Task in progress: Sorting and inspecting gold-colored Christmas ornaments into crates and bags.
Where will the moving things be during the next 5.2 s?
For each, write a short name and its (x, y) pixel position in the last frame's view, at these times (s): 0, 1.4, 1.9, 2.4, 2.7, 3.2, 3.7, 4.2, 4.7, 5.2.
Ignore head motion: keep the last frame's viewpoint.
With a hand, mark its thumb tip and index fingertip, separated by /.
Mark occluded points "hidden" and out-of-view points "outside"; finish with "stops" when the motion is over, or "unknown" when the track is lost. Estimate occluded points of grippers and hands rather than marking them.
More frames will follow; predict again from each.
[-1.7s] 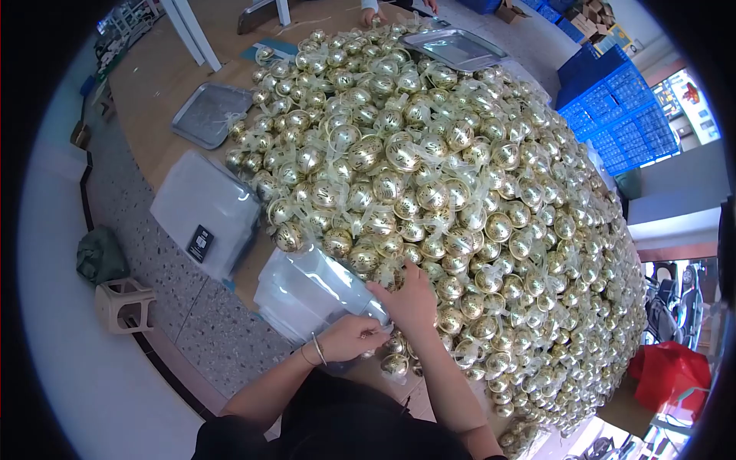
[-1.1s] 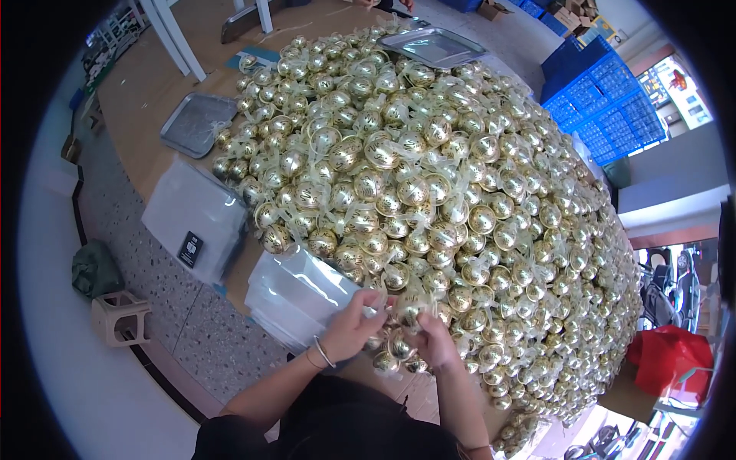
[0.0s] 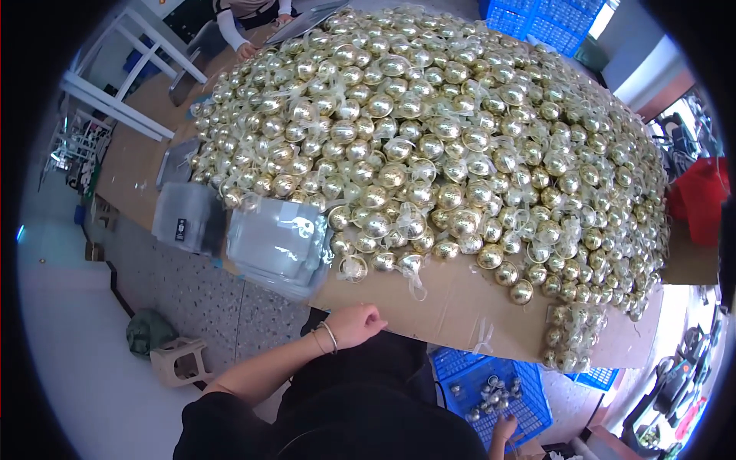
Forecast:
gold ornament with ribbon: (353, 268) (314, 228) hidden hidden hidden hidden hidden hidden hidden hidden
gold ornament with ribbon: hidden hidden hidden (315, 172) (323, 162) (288, 206) (285, 205) (278, 194) (295, 182) hidden
bunch of gold ornaments: hidden hidden hidden hidden hidden (304, 152) (306, 166) (310, 169) (312, 185) (317, 183)
left hand: (383, 326)/(373, 320) (322, 235)/(333, 221) (287, 174)/(275, 156) (272, 178)/(265, 160) (269, 180)/(263, 163) (297, 202)/(295, 200) (292, 199)/(290, 198) (287, 193)/(287, 186) (305, 194)/(290, 145) (302, 146)/(291, 114)
right hand: (500, 414)/(508, 415) (316, 249)/(334, 209) (354, 175)/(365, 160) (301, 181)/(324, 162) (308, 164)/(333, 154) (303, 147)/(311, 135) (317, 146)/(315, 152) (326, 133)/(322, 141) (302, 166)/(316, 175) (323, 153)/(316, 178)

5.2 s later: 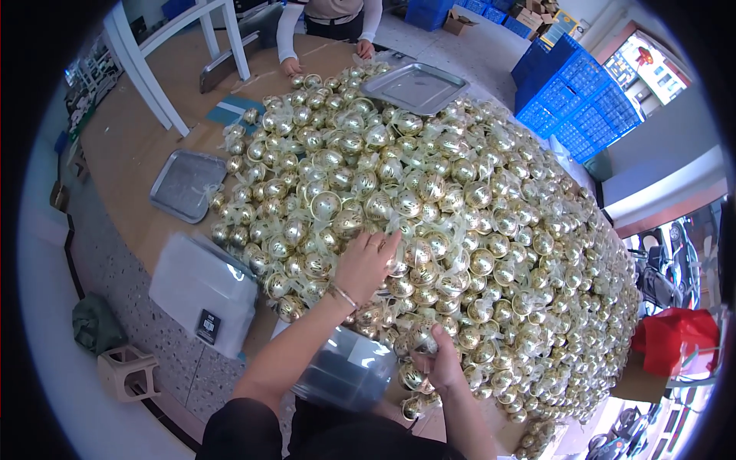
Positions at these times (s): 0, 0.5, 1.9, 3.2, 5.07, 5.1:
bunch of gold ornaments: (421, 344) (417, 354) outside hidden hidden hidden
left hand: (391, 273)/(394, 233) (404, 356)/(421, 317) (507, 435)/(498, 447) (443, 411)/(442, 409) (482, 223)/(483, 199) (484, 219)/(486, 195)
right hand: (439, 319)/(412, 330) (447, 326)/(418, 326) outside (498, 394)/(497, 389) (482, 225)/(495, 215) (484, 225)/(494, 215)

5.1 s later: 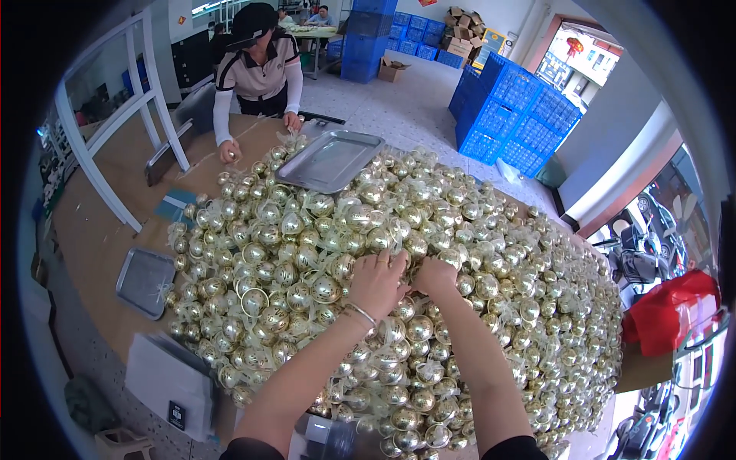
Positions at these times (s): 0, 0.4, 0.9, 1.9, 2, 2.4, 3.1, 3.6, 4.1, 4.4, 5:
gold ornament with ribbon: (394, 261) (407, 341) outside hidden hidden hidden hidden hidden hidden hidden hidden
bunch of gold ornaments: (423, 274) (502, 383) outside hidden hidden hidden hidden hidden hidden hidden hidden
bunch of gold ornaments: hidden hidden hidden hidden hidden hidden (387, 284) (418, 287) (462, 299) (441, 276) (440, 284)
gold ornament with ribbon: hidden hidden hidden hidden hidden hidden hidden hidden (400, 285) (376, 243) (367, 253)
left hand: (405, 283)/(401, 258) (421, 348)/(412, 325) outside (434, 446)/(427, 434) (433, 447)/(426, 436) (394, 431)/(399, 422) (367, 284)/(376, 255) (385, 285)/(397, 263) (398, 294)/(411, 271) (381, 260)/(384, 227) (374, 278)/(380, 232)
right hand: (417, 284)/(428, 269) (513, 412)/(489, 374) outside outside outside outside (383, 296)/(395, 265) (440, 272)/(416, 268) (474, 281)/(467, 278) (425, 274)/(441, 270) (451, 261)/(426, 262)

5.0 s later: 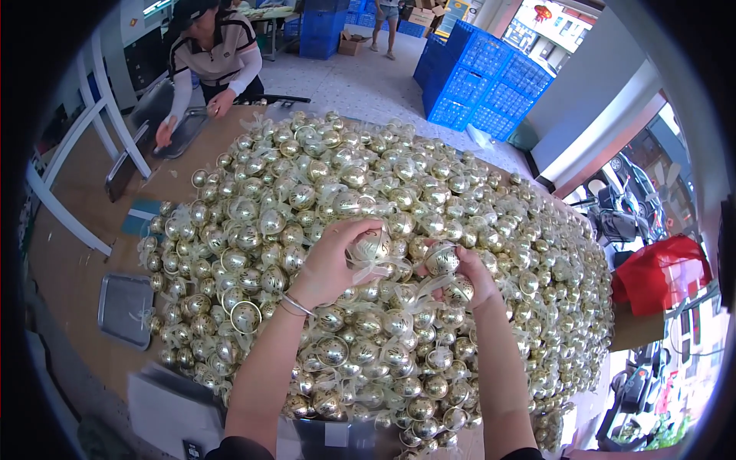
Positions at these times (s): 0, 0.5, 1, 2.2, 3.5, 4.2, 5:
bunch of gold ornaments: (447, 271) (469, 368) outside hidden hidden hidden hidden
gold ornament with ribbon: (368, 248) (456, 354) hidden hidden hidden hidden hidden
pair of gold ornaments: hidden hidden hidden (473, 233) (488, 260) (417, 284) (411, 304)
left hand: (379, 275)/(381, 224) (452, 378)/(468, 336) outside/(504, 454) (424, 333)/(424, 311) (428, 254)/(417, 255) (398, 261)/(423, 272) (390, 273)/(424, 274)
right hand: (459, 247)/(427, 248) (497, 358)/(468, 345) outside (461, 238)/(468, 223) (488, 267)/(481, 228) (446, 265)/(435, 252) (470, 214)/(472, 214)

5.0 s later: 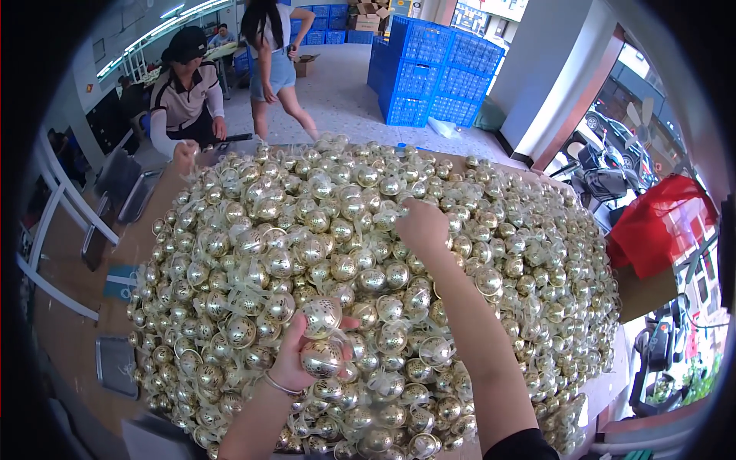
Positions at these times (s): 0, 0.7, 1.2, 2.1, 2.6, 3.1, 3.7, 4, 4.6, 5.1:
pair of gold ornaments: (321, 337) (286, 357) (270, 380) outside hidden hidden hidden hidden hidden hidden
pair of gold ornaments: hidden (432, 245) (474, 264) outside hidden hidden hidden hidden hidden hidden
bunch of gold ornaments: hidden hidden hidden hidden hidden (451, 299) (444, 319) (375, 415) (375, 413) (478, 312)
left hand: (287, 309)/(333, 302) (254, 333)/(299, 322) (236, 355)/(280, 340) outside outside outside (366, 415)/(381, 413) (364, 386)/(381, 386) (381, 392)/(386, 387) (394, 349)/(396, 327)
right hand: (399, 218)/(404, 216) (428, 252)/(428, 248) (489, 235)/(451, 247) outside (538, 458)/(531, 451) (442, 307)/(448, 294) (453, 298)/(419, 312) (412, 302)/(415, 279) (386, 320)/(393, 287) (498, 286)/(461, 278)

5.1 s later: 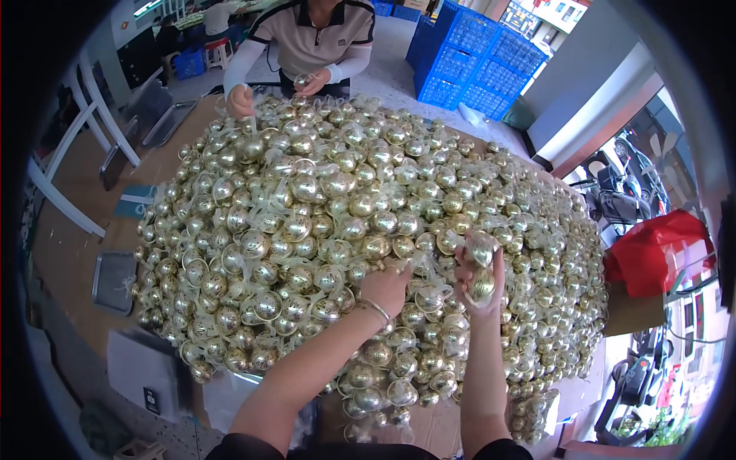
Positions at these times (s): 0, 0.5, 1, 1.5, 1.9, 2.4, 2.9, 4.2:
bunch of gold ornaments: (480, 268) (465, 416) outside hidden hidden hidden hidden hidden
gold ornament with ribbon: hidden hidden hidden hidden (463, 276) (402, 333) (365, 350) (366, 366)
gold ornament with ribbon: hidden hidden hidden hidden hidden hidden (467, 245) (483, 250)
left hand: (396, 291)/(402, 271) (473, 418)/(474, 391) outside (406, 437)/(404, 419) (336, 399)/(335, 382) (409, 333)/(410, 318) (366, 329)/(372, 328) (372, 346)/(378, 346)
right hand: (501, 249)/(470, 234) (484, 408)/(464, 394) outside (493, 361)/(481, 354) (450, 294)/(466, 282) (424, 340)/(421, 314) (451, 259)/(471, 240) (486, 234)/(478, 231)

